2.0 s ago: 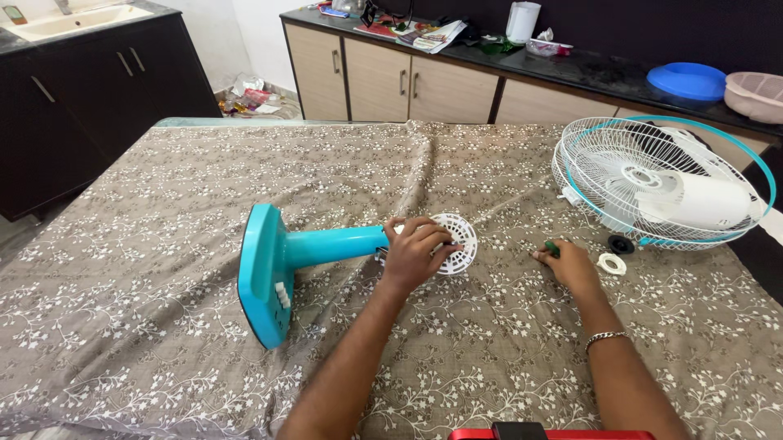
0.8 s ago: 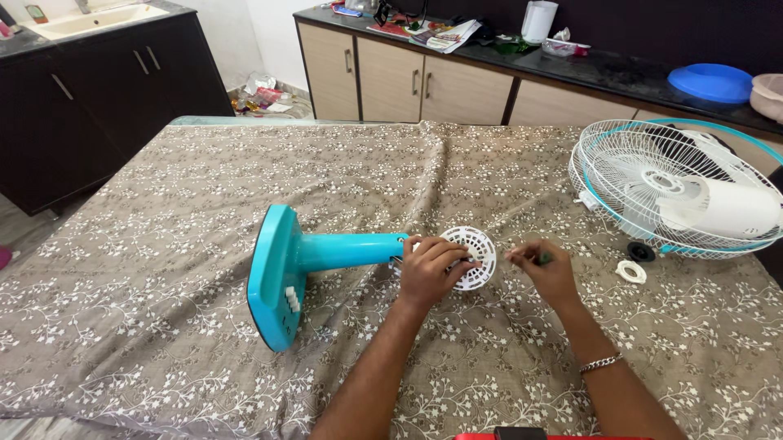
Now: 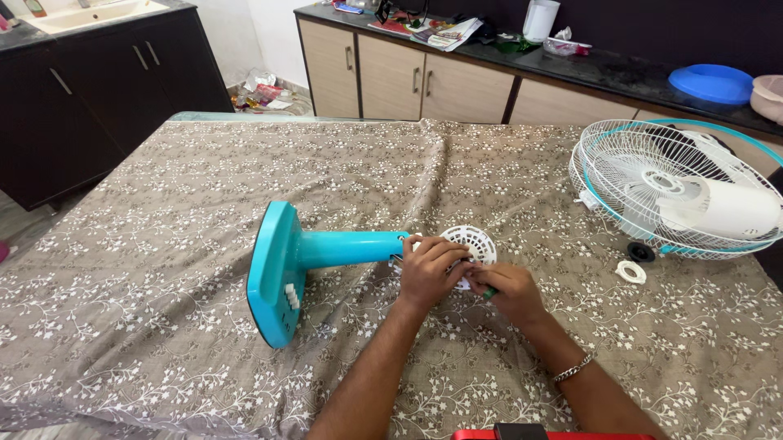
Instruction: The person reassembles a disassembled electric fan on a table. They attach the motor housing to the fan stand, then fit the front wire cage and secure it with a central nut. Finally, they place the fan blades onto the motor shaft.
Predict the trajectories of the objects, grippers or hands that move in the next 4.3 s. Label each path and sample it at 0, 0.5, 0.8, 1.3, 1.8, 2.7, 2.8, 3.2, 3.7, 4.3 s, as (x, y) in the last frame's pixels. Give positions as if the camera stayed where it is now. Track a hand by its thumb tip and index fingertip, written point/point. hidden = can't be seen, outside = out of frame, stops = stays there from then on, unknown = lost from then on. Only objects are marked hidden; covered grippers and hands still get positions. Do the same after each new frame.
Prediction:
green screwdriver: (489, 292) (482, 293) (485, 294) (475, 293) (480, 300) (519, 284) (525, 272) (518, 258) (493, 272) (489, 270)
right hand: (472, 282)/(472, 274) (473, 284)/(476, 275) (475, 283)/(477, 276) (467, 286)/(471, 277) (469, 289)/(474, 283) (530, 260)/(510, 265) (544, 256)/(521, 266) (515, 262)/(504, 257) (488, 277)/(494, 265) (481, 278)/(490, 261)

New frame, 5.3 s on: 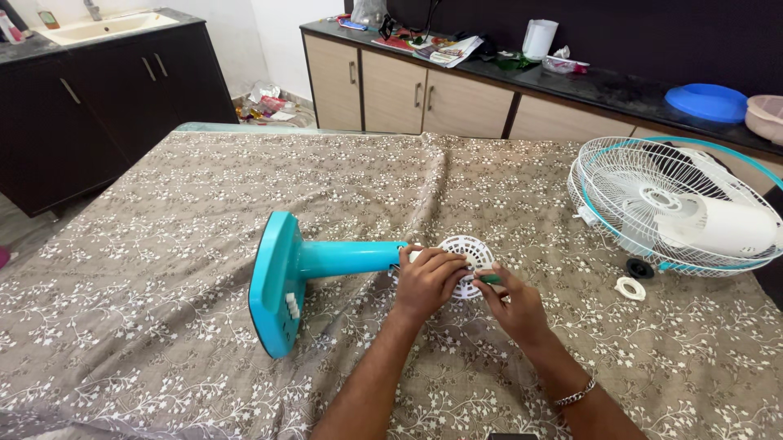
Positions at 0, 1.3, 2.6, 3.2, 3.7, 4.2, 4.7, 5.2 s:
right hand: (478, 289)/(497, 261) (470, 291)/(471, 286) (471, 291)/(472, 279) (504, 282)/(503, 269) (485, 287)/(491, 277) (486, 284)/(500, 276) (470, 298)/(477, 277) (469, 291)/(471, 274)

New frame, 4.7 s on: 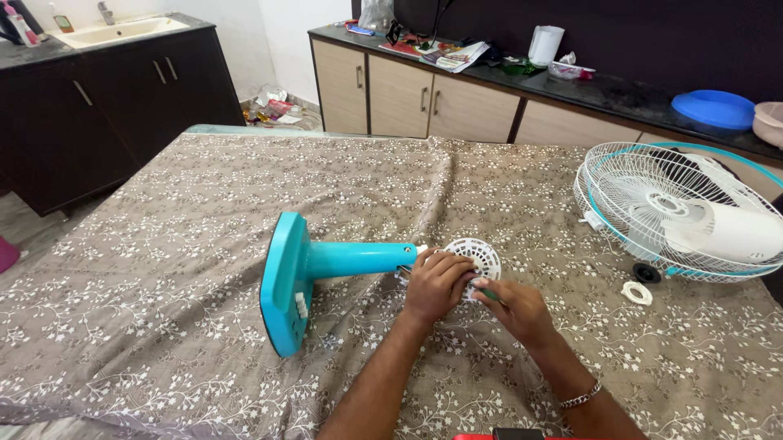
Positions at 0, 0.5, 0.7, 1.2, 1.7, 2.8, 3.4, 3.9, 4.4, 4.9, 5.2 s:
green screwdriver: (487, 292) (486, 289) (483, 293) (484, 291) (486, 289) (516, 276) (496, 306) (486, 301) (484, 298) (478, 298) (475, 298)
left hand: (474, 273)/(472, 266) (471, 271)/(470, 266) (473, 271)/(471, 266) (470, 270)/(469, 264) (472, 272)/(469, 266) (472, 303)/(474, 242) (465, 307)/(471, 240) (463, 304)/(470, 241) (460, 303)/(472, 241) (463, 307)/(475, 247) (462, 303)/(472, 251)
right hand: (477, 301)/(483, 279) (476, 293)/(477, 277) (471, 298)/(479, 282) (481, 299)/(480, 284) (473, 297)/(490, 286) (492, 285)/(500, 290) (492, 312)/(485, 304) (483, 305)/(487, 305) (486, 304)/(489, 305) (485, 303)/(490, 314) (477, 301)/(479, 310)

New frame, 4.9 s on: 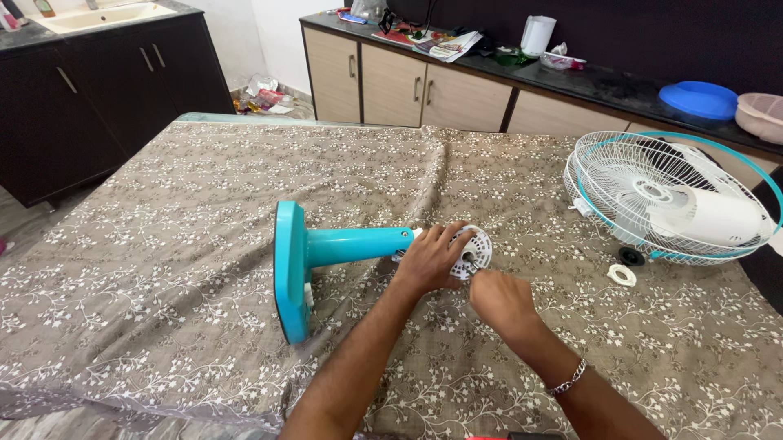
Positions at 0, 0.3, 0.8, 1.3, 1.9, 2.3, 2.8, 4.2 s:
green screwdriver: (474, 279) (471, 279) (473, 279) (476, 280) (471, 281) (470, 280) (470, 280) (527, 292)
left hand: (459, 288)/(470, 230) (458, 284)/(467, 233) (455, 280)/(466, 239) (455, 280)/(465, 240) (452, 280)/(463, 247) (458, 285)/(464, 249) (455, 273)/(462, 250) (463, 293)/(455, 234)
right hand: (480, 283)/(485, 294) (472, 283)/(474, 291) (473, 274)/(473, 279) (472, 286)/(478, 283) (471, 278)/(468, 280) (467, 284)/(468, 294) (467, 274)/(465, 277) (523, 274)/(536, 271)

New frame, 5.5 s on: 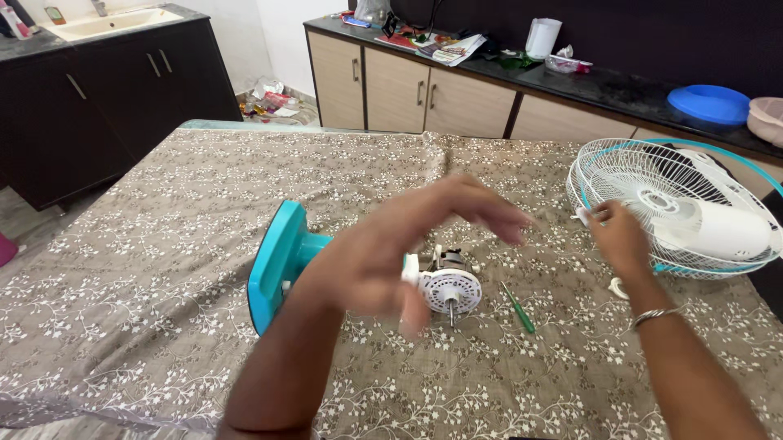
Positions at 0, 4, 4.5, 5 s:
white cylindrical motor cover: (727, 229) hidden (549, 191) (491, 221)
left hand: (445, 311)/(503, 233) (412, 219)/(397, 190) (467, 210)/(455, 200) (471, 227)/(465, 212)

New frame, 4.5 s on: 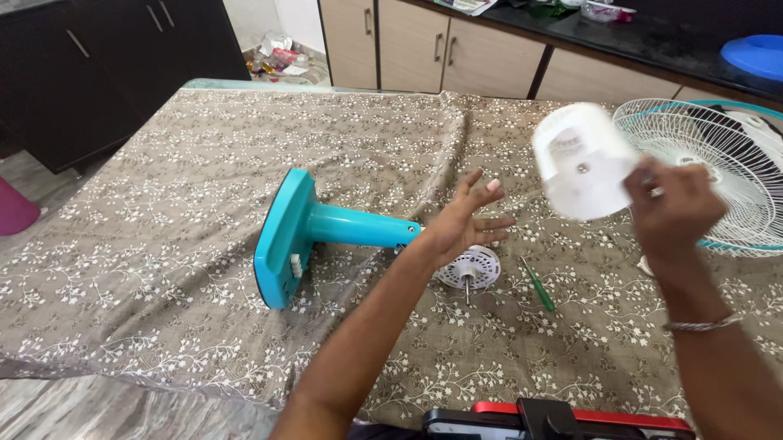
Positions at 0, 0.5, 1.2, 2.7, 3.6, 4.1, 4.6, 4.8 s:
teal fan stand with motor: (356, 227) (356, 227) (356, 227) (360, 205) (355, 203) (354, 196) (348, 198) (346, 198)
white cylindrical motor cover: (585, 161) (518, 197) (543, 216) (498, 239) (475, 255) (465, 257) (463, 255) (458, 256)
left hand: (493, 185)/(478, 171) (496, 203)/(489, 186) (391, 230)/(368, 234) (409, 210)/(415, 211) (394, 209)/(422, 216) (388, 208)/(421, 219) (386, 205)/(408, 213) (382, 203)/(404, 214)
right hand: (637, 161)/(648, 166) (573, 225)/(575, 205) (584, 207)/(585, 196) (534, 221)/(524, 210) (502, 227)/(488, 214) (488, 230)/(471, 212) (484, 230)/(470, 211) (475, 253)/(476, 203)

